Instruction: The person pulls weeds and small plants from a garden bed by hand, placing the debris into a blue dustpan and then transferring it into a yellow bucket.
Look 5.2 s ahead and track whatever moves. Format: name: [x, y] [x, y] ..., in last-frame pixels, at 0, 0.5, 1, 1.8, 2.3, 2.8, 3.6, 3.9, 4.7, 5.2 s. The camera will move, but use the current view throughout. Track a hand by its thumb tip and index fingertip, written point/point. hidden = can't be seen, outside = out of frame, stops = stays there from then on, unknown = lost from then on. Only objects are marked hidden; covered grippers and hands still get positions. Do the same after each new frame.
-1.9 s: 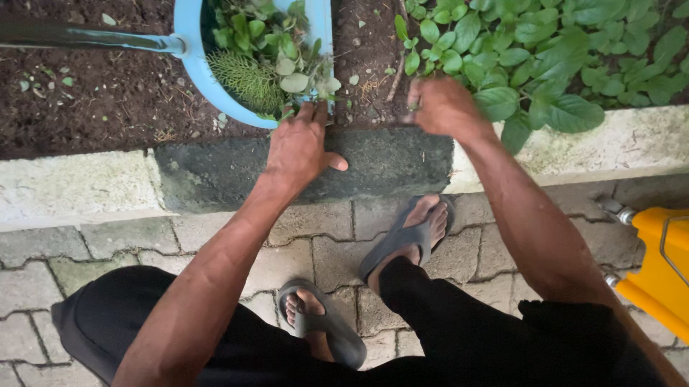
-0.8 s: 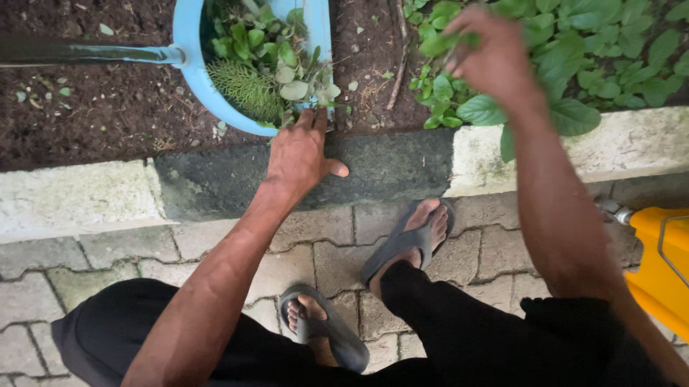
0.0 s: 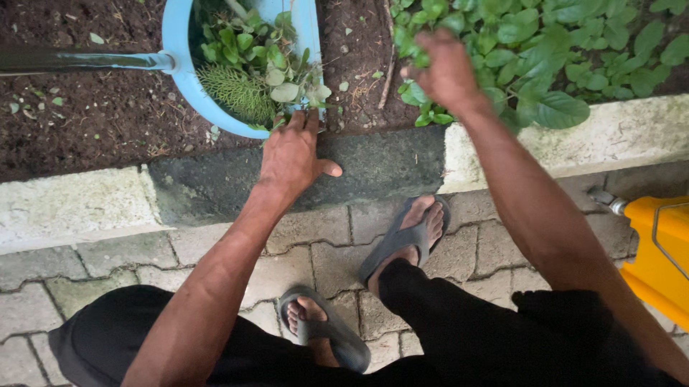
small bunch of leafy weeds: [415, 45] [422, 75] [481, 43] [237, 42] [236, 52] stops
bunch of long-leaved weeds: hidden hidden hidden hidden hidden hidden [409, 32] [449, 18] outside [437, 7]
short brown twig: [388, 83] [388, 83] [388, 83] [388, 83] [373, 85] [360, 87] [361, 38] [361, 20] stops
left hand: [338, 174]/[309, 106] [338, 175]/[310, 107] [340, 174]/[310, 106] [337, 171]/[311, 131] [338, 171]/[310, 109] stops
right hand: [409, 74]/[414, 46] [433, 78]/[425, 72] [488, 26]/[480, 22] [233, 91]/[246, 38] [347, 60]/[345, 46] [358, 92]/[372, 67] [400, 46]/[399, 30] outside outside [436, 26]/[446, 6]

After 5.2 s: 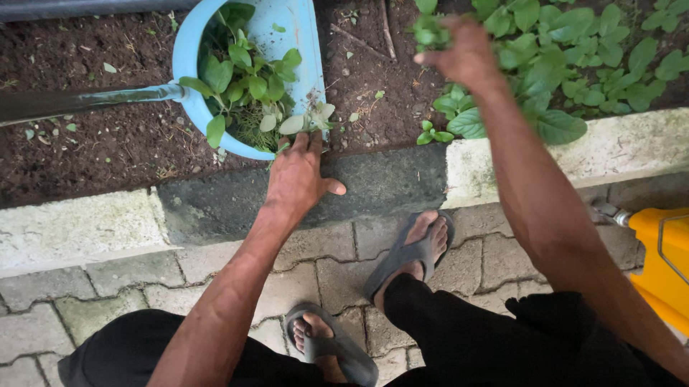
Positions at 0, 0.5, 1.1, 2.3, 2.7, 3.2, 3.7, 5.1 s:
bunch of long-leaved weeds: [431, 30] [444, 1] [418, 3] hidden outside outside outside outside
right hand: [431, 48]/[440, 29] [432, 14]/outside [398, 23]/[394, 16] outside outside outside outside outside

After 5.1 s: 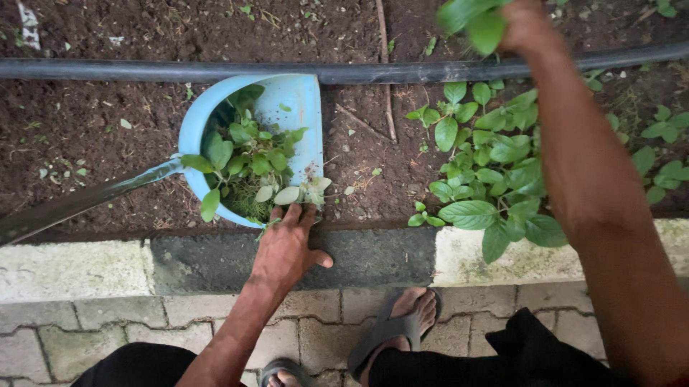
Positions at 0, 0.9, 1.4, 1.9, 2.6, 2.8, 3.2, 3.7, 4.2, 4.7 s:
bunch of long-leaved weeds: [474, 19] [423, 37] [442, 29] [261, 159] stops
left hand: [327, 265]/[310, 203] [330, 268]/[310, 205] [334, 264]/[314, 204] [337, 266]/[319, 214] [350, 256]/[333, 216] [351, 256]/[334, 215] [338, 254]/[318, 210] [354, 290]/[352, 227] [367, 290]/[371, 235] [387, 285]/[371, 231]
right hand: [482, 27]/[484, 24] [440, 32]/[432, 22] [387, 69]/[380, 39] [328, 200]/[326, 162] [524, 349]/[534, 312] [488, 326]/[506, 276] [421, 266]/[452, 231] [393, 271]/[411, 252] [392, 271]/[406, 252] [396, 278]/[410, 258]

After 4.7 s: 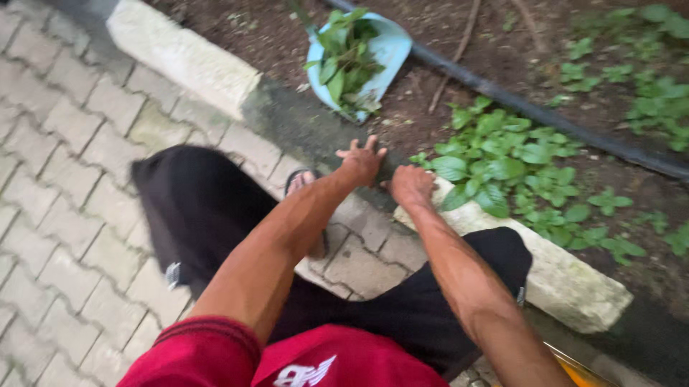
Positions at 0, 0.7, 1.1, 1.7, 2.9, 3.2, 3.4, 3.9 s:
large bunch of broad-leaved weeds: [472, 177] [472, 177] [472, 177] [477, 178] [524, 143] [489, 168] [457, 177] [492, 161]
left hand: [374, 191]/[386, 151] [412, 133]/[446, 82] [448, 138]/[489, 82] [451, 136]/[495, 85] [445, 132]/[479, 71] [462, 126]/[501, 62] [461, 130]/[504, 67] [456, 125]/[494, 66]
right hand: [383, 186]/[401, 182] [394, 181]/[411, 181] [448, 134]/[459, 131] [485, 133]/[488, 135] [547, 127]/[544, 125] [500, 155]/[515, 158] [463, 151]/[477, 149] [504, 139]/[504, 134]

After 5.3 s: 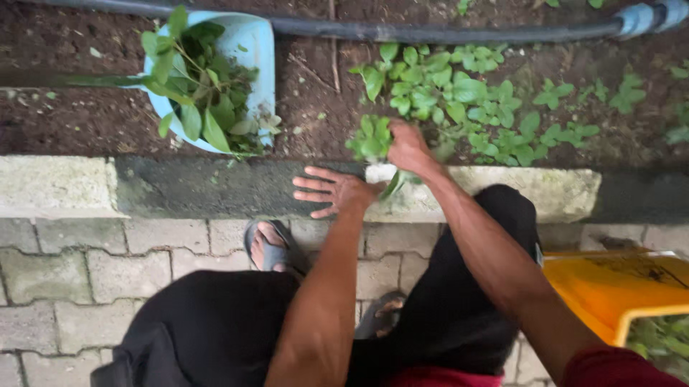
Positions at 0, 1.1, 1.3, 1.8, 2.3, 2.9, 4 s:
large bunch of broad-leaved weeds: [375, 145] [372, 103] [343, 121] [376, 100] [392, 108] [392, 137] [400, 92]
right hand: [383, 138]/[382, 128] [376, 95]/[379, 79] [350, 112]/[350, 107] [388, 75]/[385, 64] [407, 115]/[414, 92] [398, 125]/[404, 120] [409, 65]/[427, 51]

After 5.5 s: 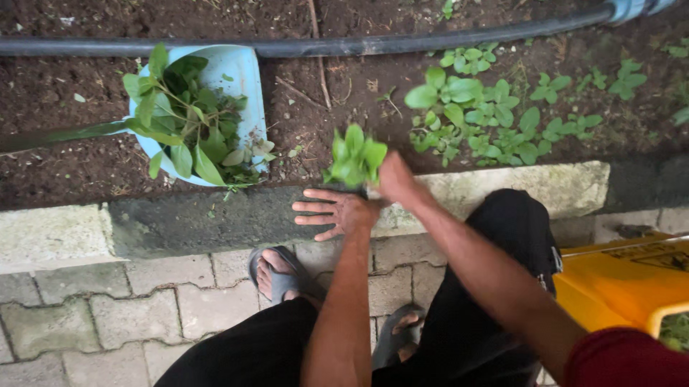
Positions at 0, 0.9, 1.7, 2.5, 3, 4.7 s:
blue long-handled dustpan: [198, 115] [198, 115] [198, 115] [198, 115] [247, 116] outside
large bunch of broad-leaved weeds: [355, 159] [359, 132] [133, 165] [133, 165] [219, 169] outside
left hand: [384, 191]/[301, 196] [393, 196]/[303, 196] [351, 176]/[305, 187] [172, 162]/[136, 179] [56, 54]/[109, 86] unknown
right hand: [370, 172]/[374, 154] [379, 130]/[387, 111] [272, 140]/[282, 113] [254, 157]/[252, 134] [319, 201]/[317, 182] outside/[676, 320]

